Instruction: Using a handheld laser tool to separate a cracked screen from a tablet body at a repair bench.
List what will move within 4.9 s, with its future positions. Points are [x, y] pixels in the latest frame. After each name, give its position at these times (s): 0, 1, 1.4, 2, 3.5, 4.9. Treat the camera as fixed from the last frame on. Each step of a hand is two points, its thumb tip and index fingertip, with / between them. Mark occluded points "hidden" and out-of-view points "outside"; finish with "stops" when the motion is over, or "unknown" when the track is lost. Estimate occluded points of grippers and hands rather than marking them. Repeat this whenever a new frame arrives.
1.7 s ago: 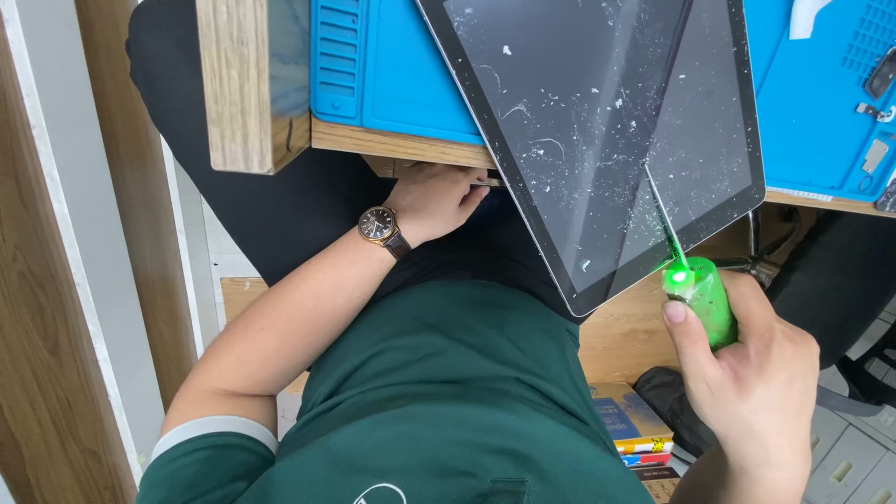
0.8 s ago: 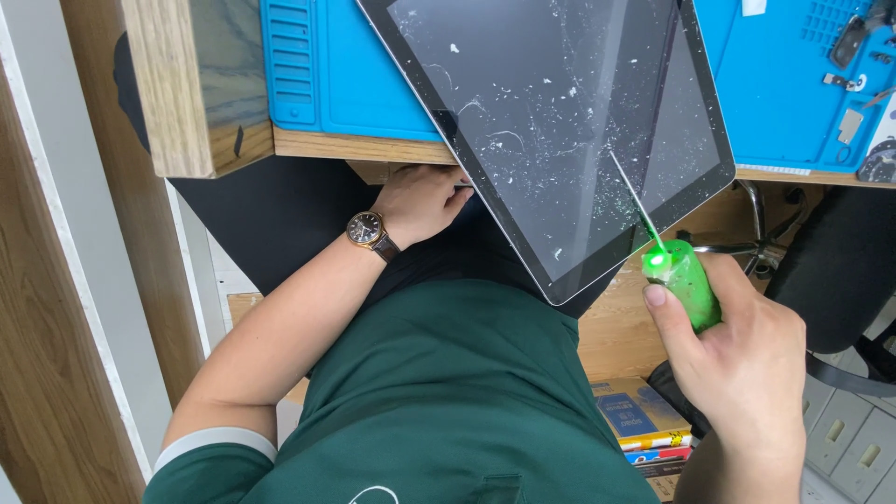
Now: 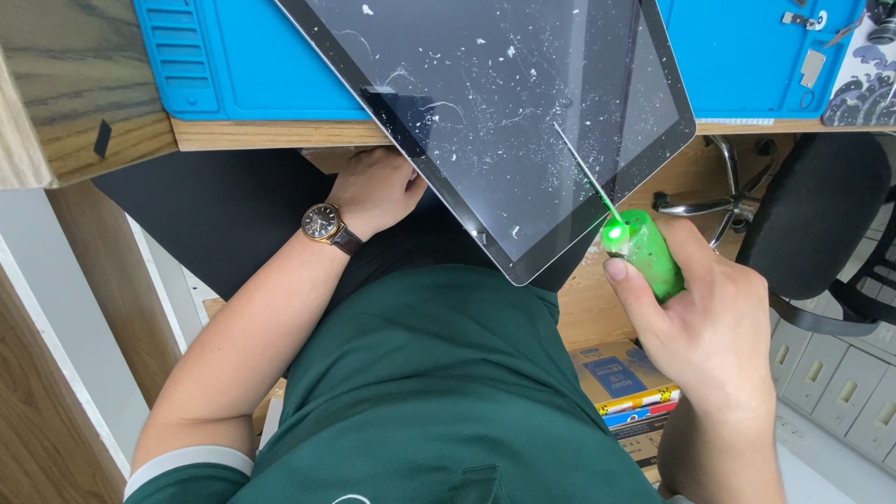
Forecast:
black tablet with glue-flecked screen: [497, 81] [497, 81] [497, 81] [497, 81] [579, 75] [472, 160]
green handheld tool with metal rod: [643, 252] [641, 266] [633, 482] [598, 417] [724, 303] [622, 240]
left hand: [422, 171]/[402, 194] [460, 257]/[441, 269] outside/[612, 484] unknown
right hand: [619, 262]/[641, 233] [618, 286]/[648, 258] outside/[582, 404] [589, 451]/[592, 387] [669, 289]/[702, 278] [598, 255]/[639, 226]

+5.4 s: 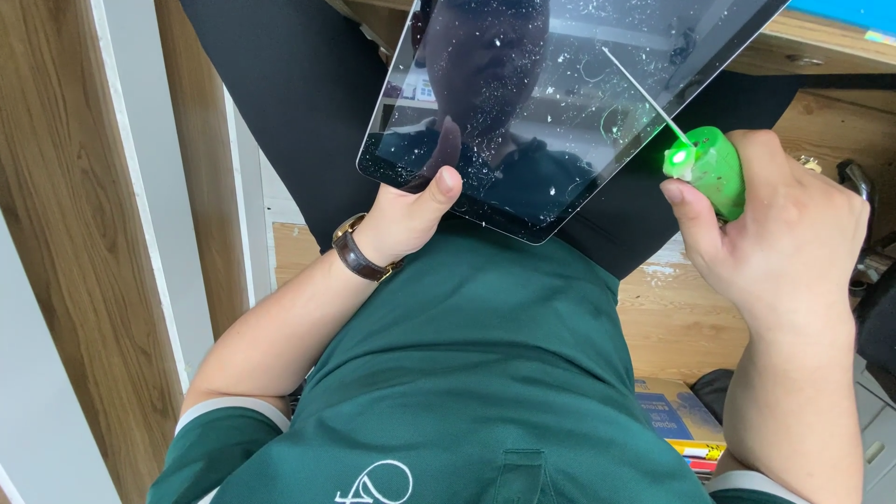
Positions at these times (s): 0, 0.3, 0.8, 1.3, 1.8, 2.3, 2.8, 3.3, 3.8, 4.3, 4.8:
black tablet with glue-flecked screen: [549, 81] [546, 85] [543, 87] [539, 92] [537, 94] [541, 91] [538, 90] [509, 79] [508, 78] [518, 83] [521, 88]
green handheld tool with metal rod: [708, 169] [695, 176] [682, 183] [670, 197] [665, 213] [646, 248] [644, 245] [635, 246] [630, 245] [622, 255] [621, 259]
left hand: [453, 178]/[461, 128] [453, 175]/[461, 125] [452, 176]/[460, 125] [451, 176]/[458, 121] [452, 173]/[463, 117] [461, 175]/[467, 122] [458, 168]/[463, 106] [449, 167]/[466, 116] [449, 163]/[462, 111] stops
right hand: [672, 180]/[736, 158] [659, 186]/[721, 164] [646, 197]/[712, 173] [636, 210]/[702, 193] [632, 224]/[691, 208] [624, 251]/[659, 240] [622, 248]/[656, 239] [612, 250]/[651, 237] [606, 251]/[645, 238] [598, 261]/[637, 245] [598, 267]/[637, 252]

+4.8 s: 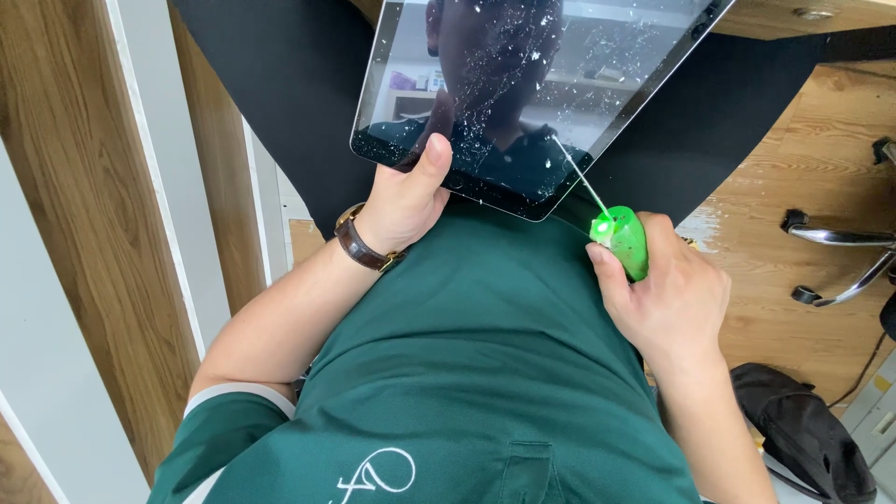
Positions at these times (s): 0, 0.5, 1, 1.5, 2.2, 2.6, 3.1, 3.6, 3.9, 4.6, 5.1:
black tablet with glue-flecked screen: [522, 73] [525, 72] [524, 75] [523, 77] [525, 77] [522, 76] [520, 75] [517, 77] [517, 78] [513, 77] [537, 104]
green handheld tool with metal rod: [622, 239] [616, 248] [610, 250] [607, 254] [607, 258] [610, 263] [607, 271] [614, 271] [611, 271] [602, 271] [741, 315]
left hand: [442, 141]/[452, 89] [443, 140]/[450, 84] [441, 136]/[459, 90] [436, 132]/[455, 97] [444, 137]/[445, 84] [442, 135]/[445, 80] [436, 134]/[442, 83] [438, 138]/[441, 85] [443, 137]/[439, 78] [443, 133]/[450, 78] [454, 169]/[458, 98]
right hand: [598, 247]/[638, 231] [595, 253]/[632, 237] [586, 258]/[623, 242] [583, 263]/[619, 245] [584, 264]/[623, 249] [589, 269]/[624, 256] [587, 278]/[621, 263] [589, 281]/[623, 266] [590, 279]/[624, 263] [581, 277]/[618, 263] [679, 331]/[690, 303]

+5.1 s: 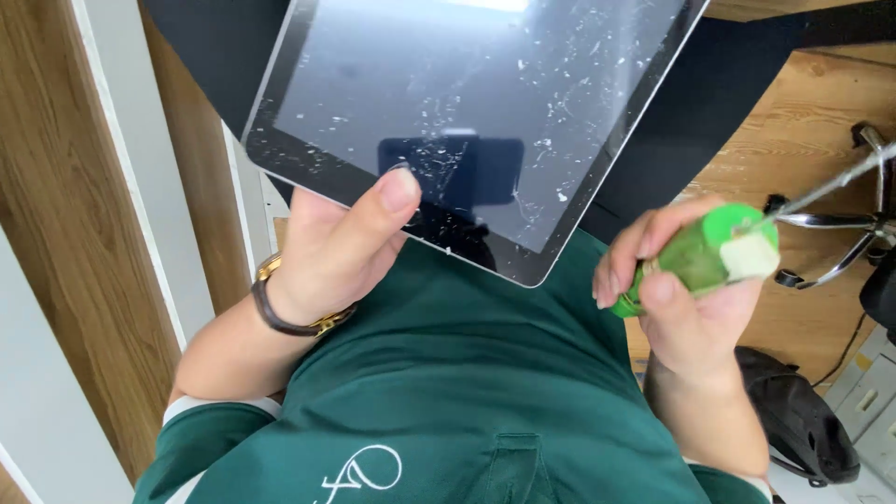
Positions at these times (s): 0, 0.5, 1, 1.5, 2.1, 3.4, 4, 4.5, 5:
black tablet with glue-flecked screen: [469, 98] [519, 107] [499, 115] [497, 121] [476, 129] [473, 134] [494, 172] [508, 181] [507, 177]
green handheld tool with metal rod: [700, 255] [730, 122] [688, 107] [688, 121] [642, 140] [659, 131] [683, 161] [702, 185] [663, 194]
left hand: [403, 181]/[387, 108] [366, 168]/[397, 103] [363, 147]/[388, 90] [387, 151]/[395, 92] [522, 236]/[528, 210] [525, 242]/[520, 189] [530, 272]/[504, 207] [560, 271]/[557, 213] [543, 270]/[557, 253]
right hand: [654, 285]/[652, 252] [668, 155]/[662, 129] [645, 141]/[677, 58] [623, 161]/[703, 60] [563, 177]/[617, 106] [587, 145]/[615, 124] unknown

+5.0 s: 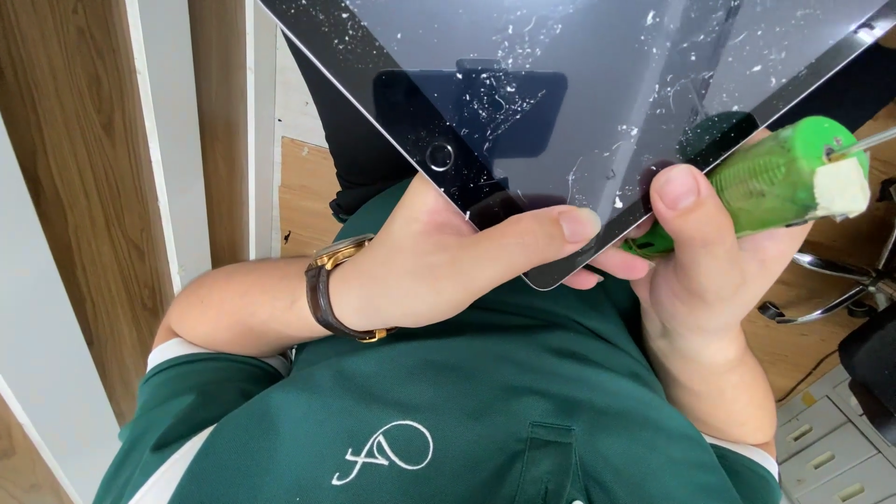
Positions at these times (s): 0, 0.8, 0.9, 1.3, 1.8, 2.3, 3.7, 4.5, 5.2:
black tablet with glue-flecked screen: [574, 81] [525, 49] [535, 44] [551, 33] [564, 28] stops
green handheld tool with metal rod: [770, 185] [682, 144] [682, 150] [752, 116] [739, 95] [733, 90] [693, 109] [677, 119] [671, 132]
left hand: [589, 226]/[606, 213] [553, 182]/[557, 115] [493, 134]/[510, 106] [484, 126]/[473, 39] [495, 121]/[501, 42] [495, 118]/[496, 35] [491, 112]/[494, 36] stops
right hand: [675, 168]/[736, 134] [684, 180]/[658, 105] [693, 158]/[648, 128] [707, 109]/[741, 106] [692, 90]/[746, 82] [681, 87]/[742, 78] [643, 112]/[714, 91] [631, 123]/[705, 95] [629, 139]/[694, 107]

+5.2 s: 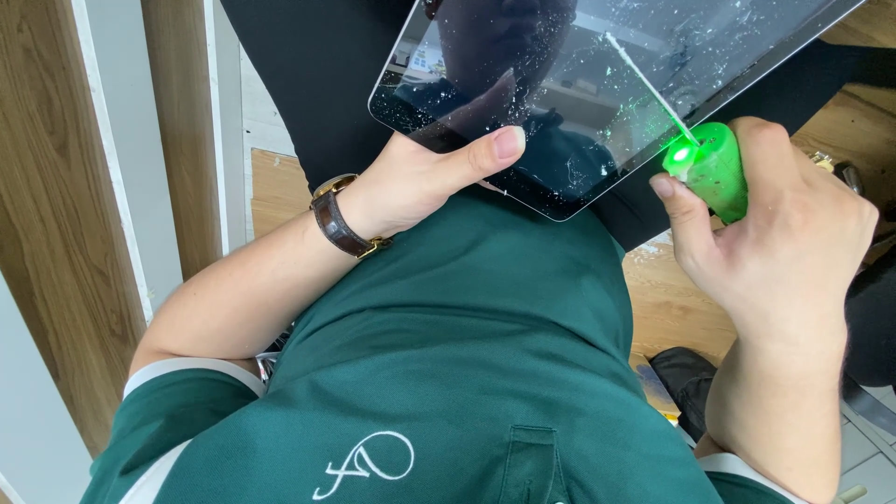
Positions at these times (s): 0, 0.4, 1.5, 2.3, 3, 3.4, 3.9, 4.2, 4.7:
green handheld tool with metal rod: [710, 168] [699, 174] [673, 189] [661, 198] [662, 201] [659, 203] [649, 209] stops
right hand: [664, 173]/[735, 143] [652, 181]/[727, 152] [627, 198]/[699, 175] [617, 203]/[684, 190] [620, 208]/[687, 190] [618, 209]/[685, 196] [611, 215]/[678, 217] stops

